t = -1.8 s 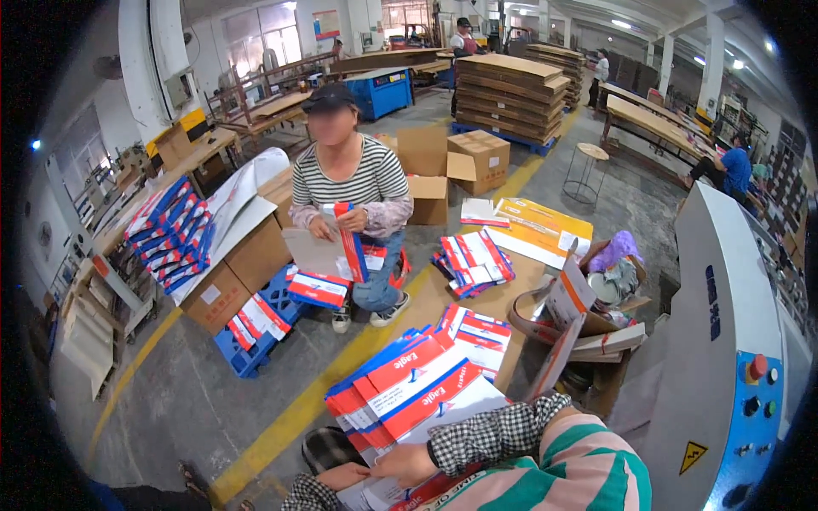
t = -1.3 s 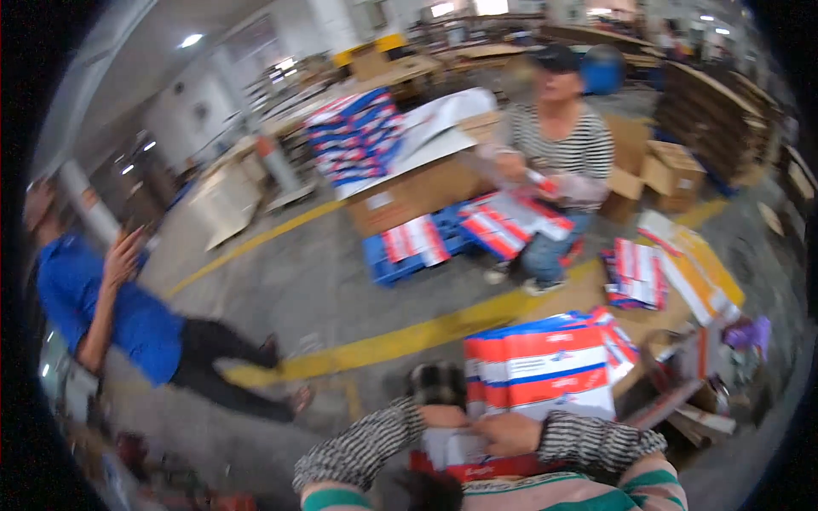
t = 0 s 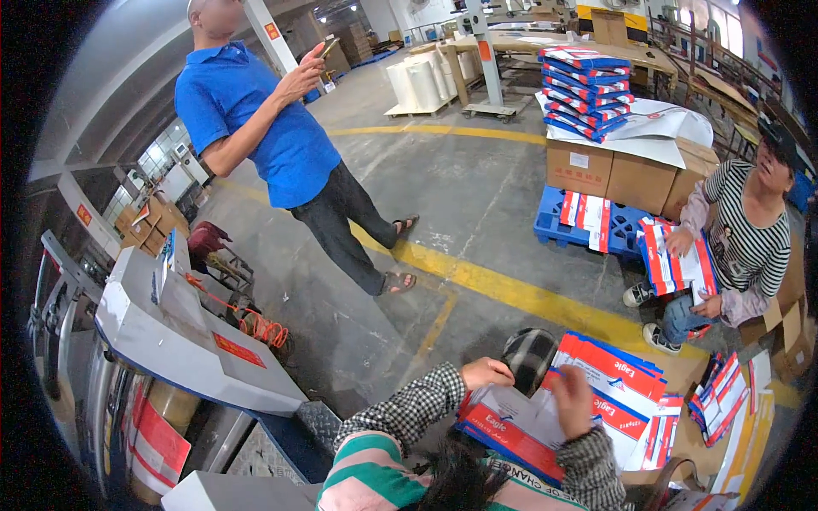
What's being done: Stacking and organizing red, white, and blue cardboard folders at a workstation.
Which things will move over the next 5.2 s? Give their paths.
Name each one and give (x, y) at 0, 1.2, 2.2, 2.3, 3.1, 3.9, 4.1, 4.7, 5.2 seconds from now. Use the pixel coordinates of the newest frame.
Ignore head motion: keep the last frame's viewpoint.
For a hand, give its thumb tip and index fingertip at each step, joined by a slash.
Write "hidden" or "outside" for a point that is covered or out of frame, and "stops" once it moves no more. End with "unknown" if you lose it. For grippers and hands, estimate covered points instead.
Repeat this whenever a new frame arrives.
stack of red, white and blue cardboard folders: (562, 415) (590, 414) (597, 369) (594, 368) (568, 411) (576, 421) (574, 428) (569, 428) (564, 424)
left hand: (511, 385)/(512, 385) (504, 355)/(509, 355) (524, 350)/(531, 335) (527, 347)/(532, 333) (576, 390)/(574, 351) (574, 411)/(572, 371) (572, 418)/(571, 379) (566, 421)/(567, 383) (563, 422)/(570, 374)
right hand: (552, 384)/(558, 373) (638, 447)/(647, 435) (632, 424)/(636, 419) (670, 435)/(667, 428) (575, 412)/(576, 375) (574, 423)/(576, 390) (572, 426)/(574, 396) (572, 430)/(570, 405) (567, 427)/(563, 401)

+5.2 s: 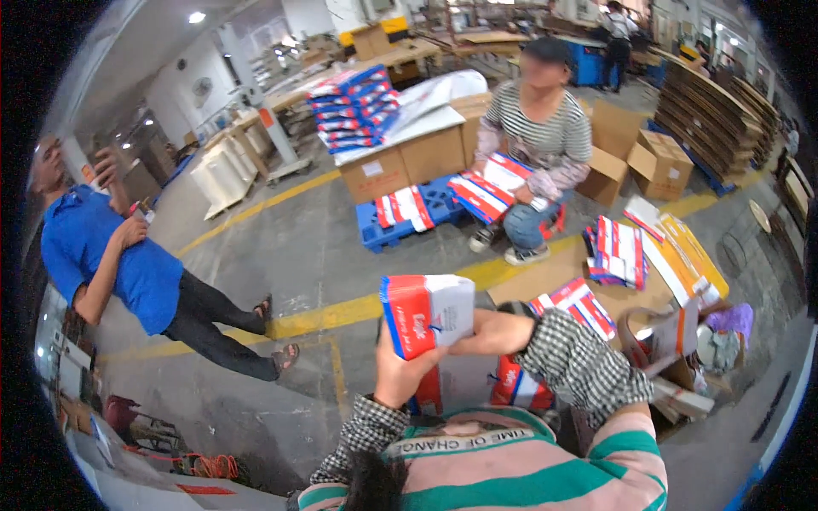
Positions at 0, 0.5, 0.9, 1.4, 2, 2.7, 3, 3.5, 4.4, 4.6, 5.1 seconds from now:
stack of red, white and blue cardboard folders: (447, 351) (461, 359) (452, 346) (458, 358) (454, 360) (458, 366) (458, 368) (450, 370) stops
left hand: (444, 349)/(418, 312) (452, 356)/(417, 327) (443, 339)/(418, 311) (450, 343)/(421, 312) (444, 336)/(415, 305) (434, 342)/(431, 317) (439, 351)/(441, 323) stops
right hand: (451, 351)/(435, 337) (460, 361)/(440, 343) (455, 343)/(440, 322) (453, 360)/(431, 338) (452, 359)/(429, 335) (489, 346)/(463, 330) (462, 266)/(457, 297) (451, 281)/(435, 253) (471, 274)/(459, 255) (468, 264)/(453, 278) (475, 279)/(464, 256)

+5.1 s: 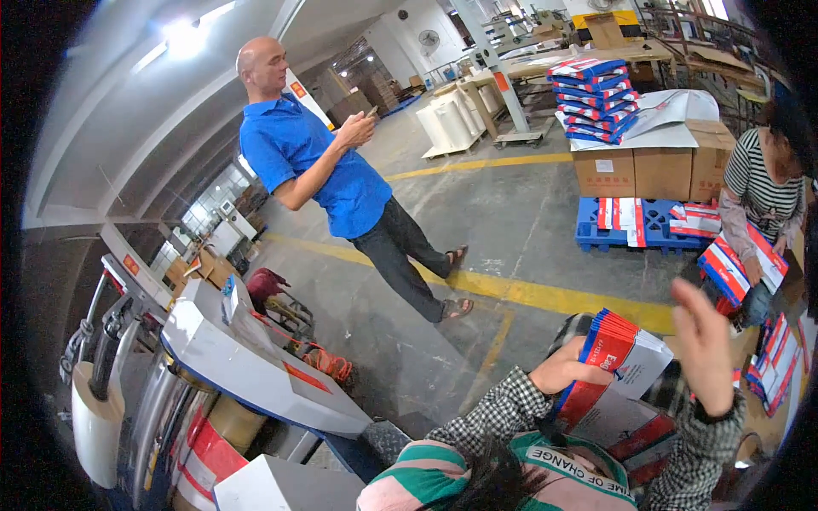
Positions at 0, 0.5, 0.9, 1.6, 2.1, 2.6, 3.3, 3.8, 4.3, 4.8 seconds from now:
stack of red, white and blue cardboard folders: (616, 390) (605, 377) (610, 379) (613, 375) (603, 379) (602, 380) (607, 372) (613, 375) stops
thin rubber band: hidden (674, 418) (689, 338) (705, 384) (715, 430) (694, 374) hidden hidden (700, 452) (688, 450)
left hand: (609, 375)/(627, 348) (608, 373)/(622, 343) (605, 372)/(618, 346) (611, 382)/(621, 341) (602, 372)/(608, 350) (600, 375)/(604, 355) (607, 369)/(613, 346) (615, 372)/(619, 342) (618, 362)/(623, 334) (617, 364)/(622, 334)
right hand: (681, 321)/(680, 293) (627, 436)/(702, 377) (664, 335)/(700, 276) (675, 322)/(639, 327) (683, 380)/(743, 299) (670, 366)/(697, 289) (671, 317)/(651, 304) (673, 322)/(650, 323) (667, 488)/(712, 441) (653, 478)/(716, 439)

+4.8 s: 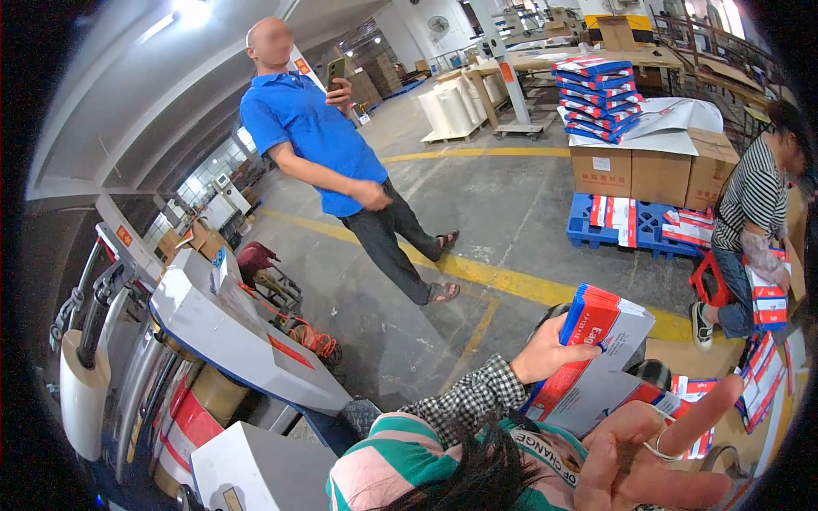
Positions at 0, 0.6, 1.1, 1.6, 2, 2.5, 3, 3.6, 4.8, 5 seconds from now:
thin rubber band: (662, 447) (665, 443) (658, 442) (657, 443) (661, 446) (667, 433) (665, 438) (669, 432) (622, 288) (615, 274)
left hand: (596, 355)/(603, 326) (599, 354)/(606, 329) (598, 352)/(604, 329) (598, 353)/(604, 332) (599, 354)/(605, 331) (599, 350)/(605, 328) (598, 354)/(604, 326) (594, 357)/(601, 331) (575, 367)/(594, 324) (570, 371)/(590, 334)
right hand: (624, 473)/(691, 440) (645, 490)/(685, 412) (595, 467)/(695, 453) (610, 462)/(703, 442) (642, 486)/(685, 423) (620, 481)/(711, 420) (574, 471)/(714, 468) (592, 435)/(741, 424) (635, 275)/(591, 303) (618, 228)/(579, 265)

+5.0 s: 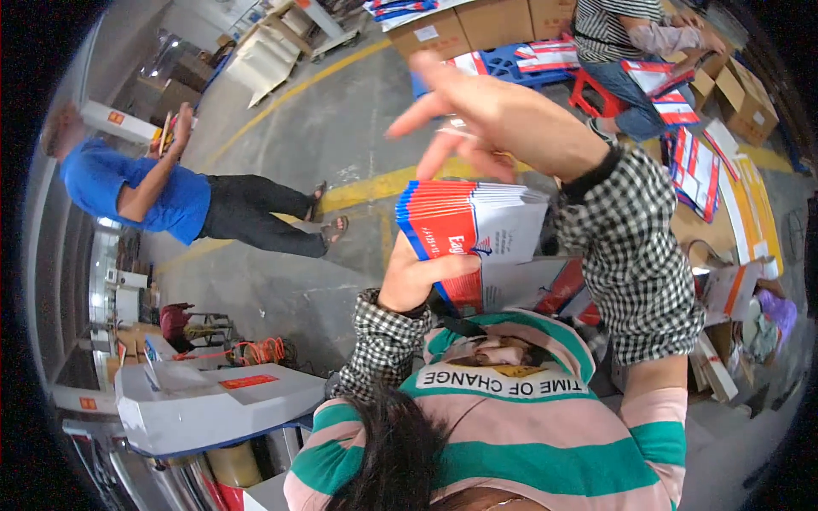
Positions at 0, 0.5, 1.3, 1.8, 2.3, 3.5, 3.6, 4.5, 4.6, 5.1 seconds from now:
stack of red, white and blue cardboard folders: (492, 253) (465, 223) (491, 179) (485, 91) (365, 42) (333, 58) (333, 61) (365, 69) (340, 65) (279, 94)
thin rubber band: (456, 129) (443, 240) (477, 179) (493, 153) (360, 126) (371, 151) (370, 153) hidden hidden hidden
left hand: (471, 262)/(473, 208) (471, 246)/(474, 201) (471, 188)/(466, 174) (492, 196)/(489, 202) (378, 150)/(380, 158) (380, 153)/(384, 167) (379, 158)/(384, 172) (358, 150)/(366, 163) (341, 151)/(341, 165) (298, 145)/(305, 156)
right hand: (425, 72)/(409, 141) (492, 329)/(513, 276) (511, 175)/(508, 177) (527, 163)/(546, 173) (454, 97)/(472, 113) (449, 107)/(460, 118) (448, 109)/(460, 121) (456, 146)/(469, 161) (446, 144)/(461, 160) (321, 142)/(326, 149)

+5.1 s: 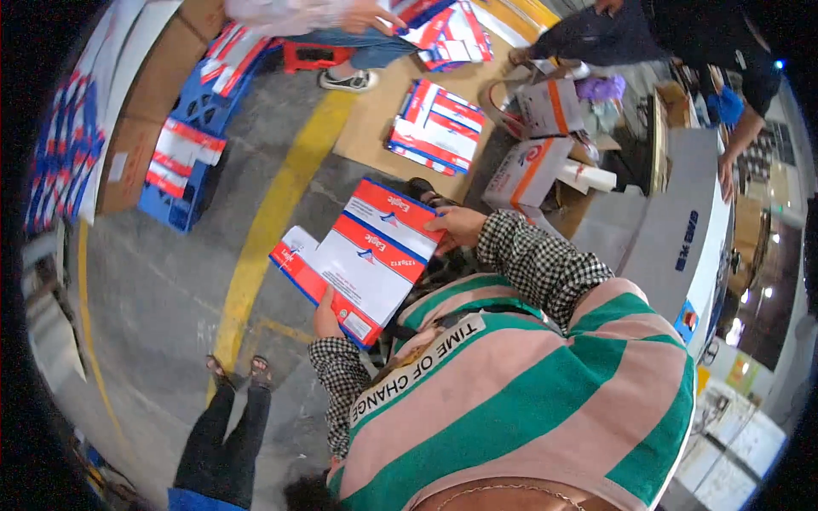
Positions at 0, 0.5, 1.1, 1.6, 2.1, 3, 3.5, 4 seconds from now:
stack of red, white and blue cardboard folders: (364, 258) (512, 163) (536, 244) (460, 352) (447, 335) (426, 334) (412, 333) (412, 333)
left hand: (321, 292)/(331, 289) (392, 201)/(399, 208) (280, 207)/(289, 222) (260, 232)/(255, 233) (264, 236)/(266, 248) (195, 386)/(202, 381) (248, 427)/(248, 420) (294, 476)/(294, 467)
right hand: (414, 237)/(410, 238) (518, 199)/(489, 203) (478, 239)/(482, 232) (423, 349)/(421, 343) (411, 296)/(407, 293) (190, 279)/(198, 274) (172, 390)/(174, 384) (268, 451)/(265, 444)

